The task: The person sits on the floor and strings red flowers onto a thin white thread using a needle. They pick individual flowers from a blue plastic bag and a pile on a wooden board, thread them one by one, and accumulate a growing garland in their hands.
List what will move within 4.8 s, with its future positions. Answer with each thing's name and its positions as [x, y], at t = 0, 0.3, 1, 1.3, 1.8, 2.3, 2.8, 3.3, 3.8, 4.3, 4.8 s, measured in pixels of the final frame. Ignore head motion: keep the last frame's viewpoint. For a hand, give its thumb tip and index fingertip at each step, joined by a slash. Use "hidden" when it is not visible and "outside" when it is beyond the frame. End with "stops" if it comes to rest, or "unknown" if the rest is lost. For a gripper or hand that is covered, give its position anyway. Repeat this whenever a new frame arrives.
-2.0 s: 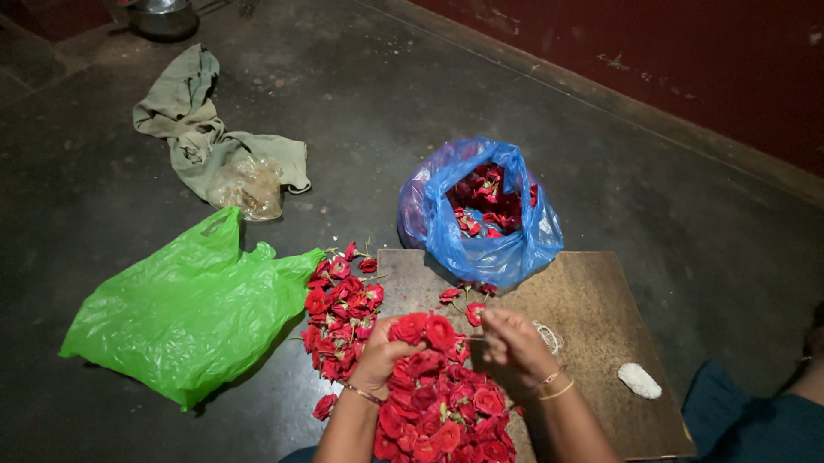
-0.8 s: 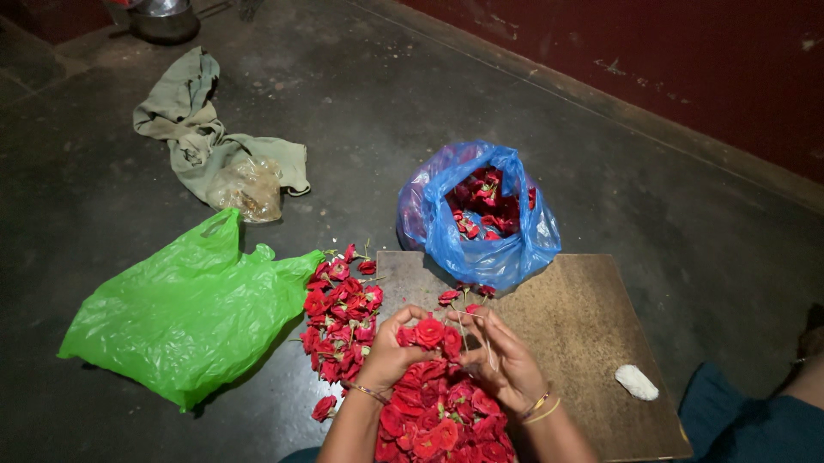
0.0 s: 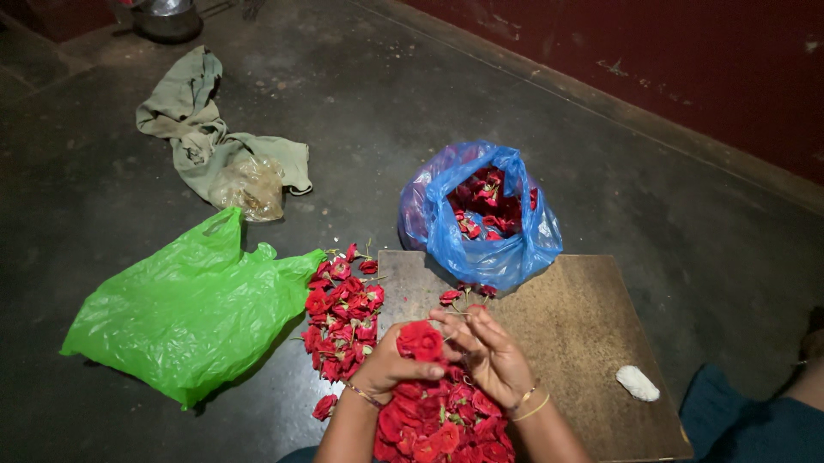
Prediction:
thin white thread: [469, 329] [480, 364] [489, 359] [535, 350] [535, 350] [535, 350] [535, 350] [535, 350] [535, 350] [535, 350] [454, 351]
red rose: hidden [459, 345] [459, 345] [456, 343] [441, 312] [428, 317] [422, 317] [413, 309] [417, 311] [419, 313] [422, 320]
small red rosebud: [449, 297] [449, 297] [449, 297] [449, 297] [449, 297] [449, 297] [447, 297] [454, 316] [444, 328] [435, 336] [439, 346]
left hand: [438, 371]/[448, 341] [436, 346]/[439, 341] [438, 387]/[440, 373] [440, 379]/[442, 362] [432, 335]/[432, 322] [424, 334]/[423, 319] [420, 334]/[419, 318] [414, 327]/[413, 311] [417, 329]/[416, 314] [418, 333]/[419, 317] [418, 338]/[418, 321]
right hand: [477, 315]/[469, 313] [506, 301]/[505, 306] [519, 318]/[517, 307] [462, 336]/[464, 332] [457, 331]/[453, 321] [451, 340]/[444, 331] [442, 310]/[453, 290] [459, 318]/[456, 314] [454, 331]/[447, 314] [449, 337]/[437, 325] [456, 338]/[458, 356]

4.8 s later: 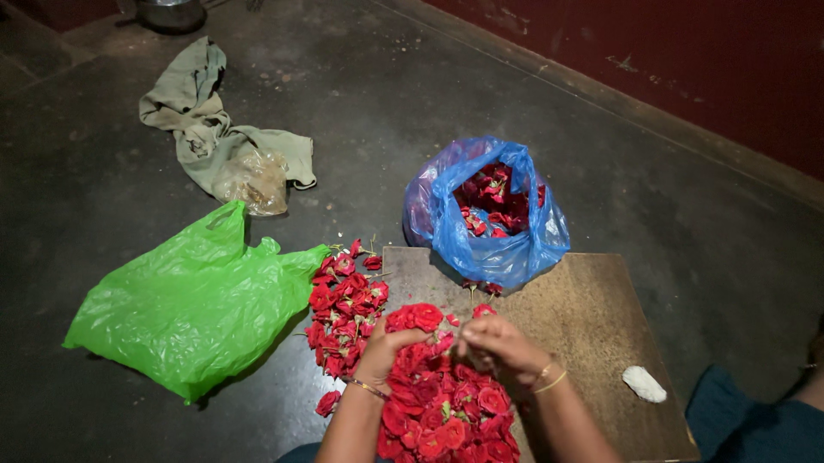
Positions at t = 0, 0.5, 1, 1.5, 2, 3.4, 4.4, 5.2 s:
thin white thread: [458, 347] [455, 346] [449, 344] [443, 341] hidden [502, 326] [487, 325] [495, 339]
small red rosebud: [443, 342] [449, 326] hidden hidden hidden hidden hidden hidden
right hand: [460, 335]/[461, 353] [470, 340]/[475, 357] [451, 318]/[448, 330] [447, 339]/[451, 356] [451, 321]/[444, 327] [503, 291]/[496, 296] [484, 309]/[474, 309] [503, 297]/[498, 298]

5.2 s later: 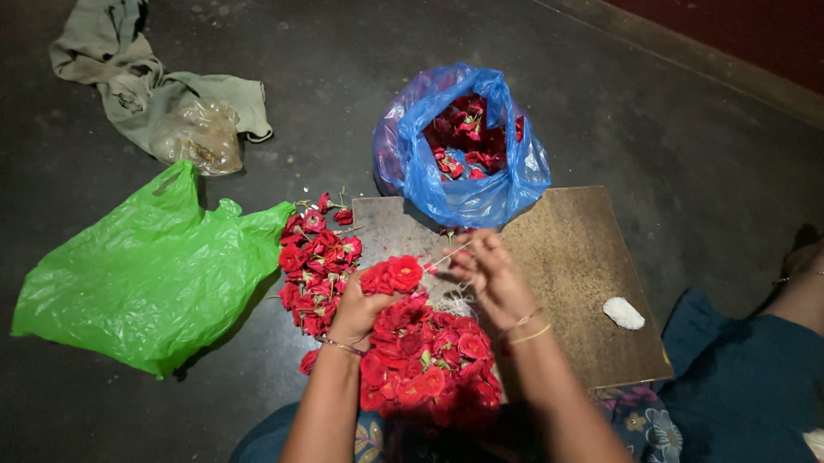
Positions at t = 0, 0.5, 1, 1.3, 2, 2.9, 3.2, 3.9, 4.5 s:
red rose garland: [422, 351] [423, 362] [433, 371] [423, 361] [422, 354] [424, 353] [425, 353] [422, 347] [418, 346]
thin white thread: [455, 291] [500, 286] [503, 289] [507, 287] [499, 265] stops
red rose with pale base: [462, 262] [462, 262] [462, 262] [462, 262] [459, 258] [415, 263] [407, 258] [402, 251] [402, 252]
dark red rosebud: [469, 234] [469, 234] [469, 234] [469, 234] [469, 234] [469, 234] [473, 237] [448, 255] [423, 272]
left hand: [400, 295]/[405, 274] [405, 342]/[423, 308] [388, 433]/[410, 364] [421, 331]/[409, 304] [412, 290]/[410, 282] [416, 281]/[413, 269] [410, 281]/[411, 269] [405, 275]/[409, 260] [404, 276]/[408, 262]
right hand: [478, 243]/[473, 244] [577, 217]/[576, 218] [537, 241]/[536, 244] [522, 263]/[525, 262] [463, 263]/[464, 249] [426, 277]/[422, 271] [477, 250]/[480, 239] [441, 271]/[441, 249] [428, 286]/[423, 267]

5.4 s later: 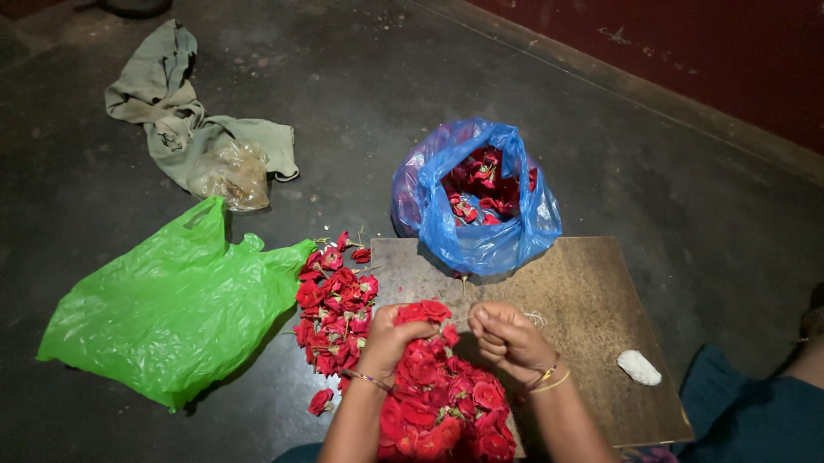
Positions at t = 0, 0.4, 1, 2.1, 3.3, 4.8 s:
thin white thread: [533, 320] [528, 327] [530, 326] [522, 329] [472, 326] [494, 343]
red rose with pale base: [431, 310] [432, 304] [432, 316] [444, 337] hidden hidden
dark red rosebud: [449, 334] [451, 317] hidden hidden hidden hidden
left hand: [431, 330]/[435, 317] [430, 324]/[431, 308] [429, 337]/[439, 314] [436, 355]/[454, 340] [441, 343]/[441, 329] [433, 349]/[441, 330]
right hand: [484, 316]/[484, 334] [476, 333]/[482, 350] [454, 313]/[453, 324] [444, 329]/[441, 335] [494, 302]/[482, 304] [494, 295]/[490, 298]

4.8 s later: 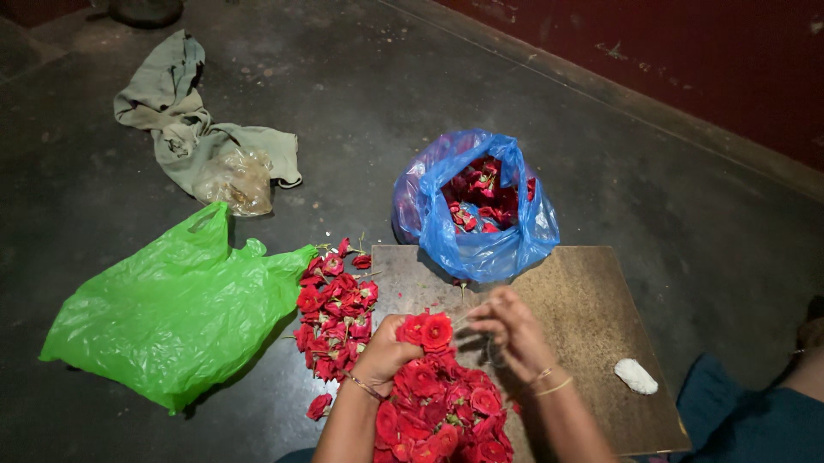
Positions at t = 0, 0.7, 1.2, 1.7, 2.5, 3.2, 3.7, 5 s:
red rose garland: [438, 399] [434, 406] [431, 396] [434, 390] [438, 374] [435, 361] [436, 385] [433, 392]
small orange-red rose: [460, 282] [460, 282] [460, 282] [460, 285] [425, 289] [423, 287] [416, 288] [412, 293]
handful of red roses: hidden hidden [464, 211] [464, 211] [464, 211] [471, 210] [470, 286] [450, 278]
left hand: [432, 350]/[440, 331] [376, 409]/[434, 350] [424, 375]/[412, 346] [427, 329]/[423, 315] [429, 313]/[425, 304] [426, 313]/[423, 301] [420, 314]/[417, 301] [417, 314]/[416, 301]
right hand: [492, 298]/[489, 301] [537, 288]/[534, 293] [487, 273]/[490, 254] [462, 298]/[466, 286] [475, 210]/[470, 199] [466, 226]/[466, 206] [468, 311]/[466, 275] [521, 298]/[522, 294]

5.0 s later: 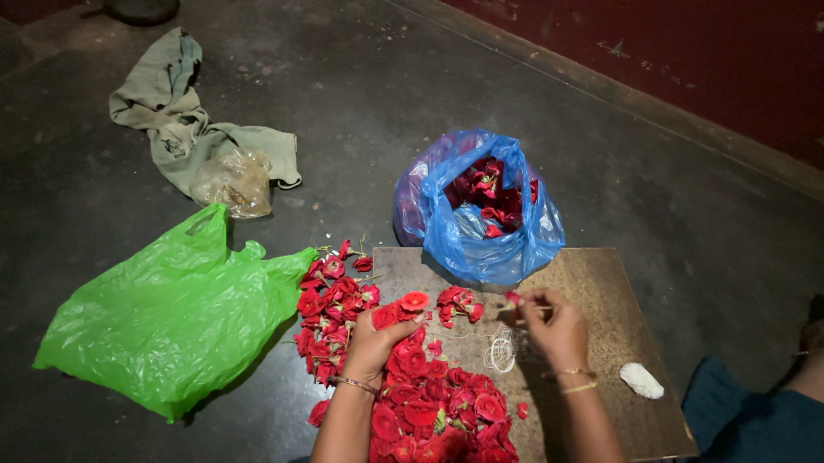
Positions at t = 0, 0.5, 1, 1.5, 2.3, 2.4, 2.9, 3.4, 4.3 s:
thin white thread: [503, 350] [503, 350] [503, 350] [503, 350] [456, 322] [460, 327] [516, 343] [464, 324] [521, 336]
small orange-red rose: [413, 302] [412, 301] [419, 306] [424, 306] [429, 312] [433, 315] [411, 319] [435, 315] [449, 348]
small red rose: [474, 311] [473, 313] [455, 324] [443, 329] [441, 343] [443, 342] [446, 329] [448, 334] hidden
left hand: [419, 323]/[417, 309] [419, 320]/[419, 309] [423, 329]/[429, 312] [426, 331]/[430, 315] [425, 334]/[428, 320] [426, 334]/[430, 323] [416, 335]/[427, 319] [429, 334]/[432, 320] [434, 359]/[446, 343]
right hand: [524, 305]/[525, 301] [474, 324]/[474, 307] [460, 334]/[452, 312] [448, 339]/[440, 322] [477, 329]/[474, 345] [481, 322]/[478, 339] [443, 349]/[441, 363] [478, 321]/[478, 338] [455, 332]/[453, 337]

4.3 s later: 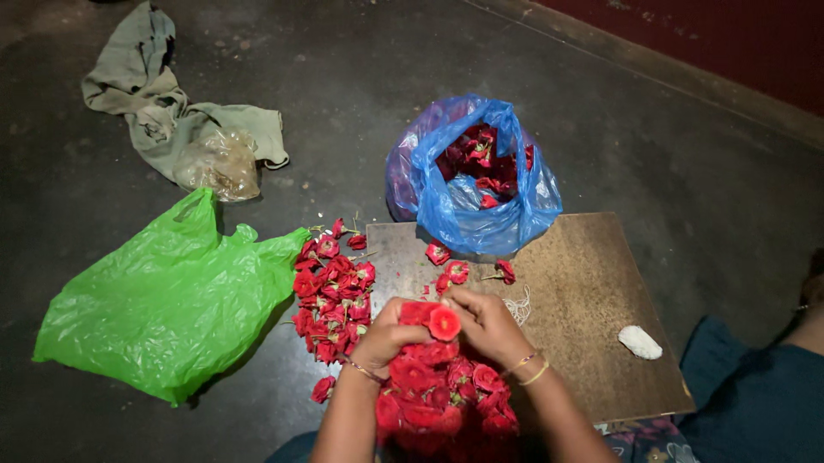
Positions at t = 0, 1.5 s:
thin white thread: [518, 307] [475, 319]
small orange-red rose: [444, 323] [427, 301]
right hand: [450, 306]/[449, 311] [478, 299]/[467, 294]

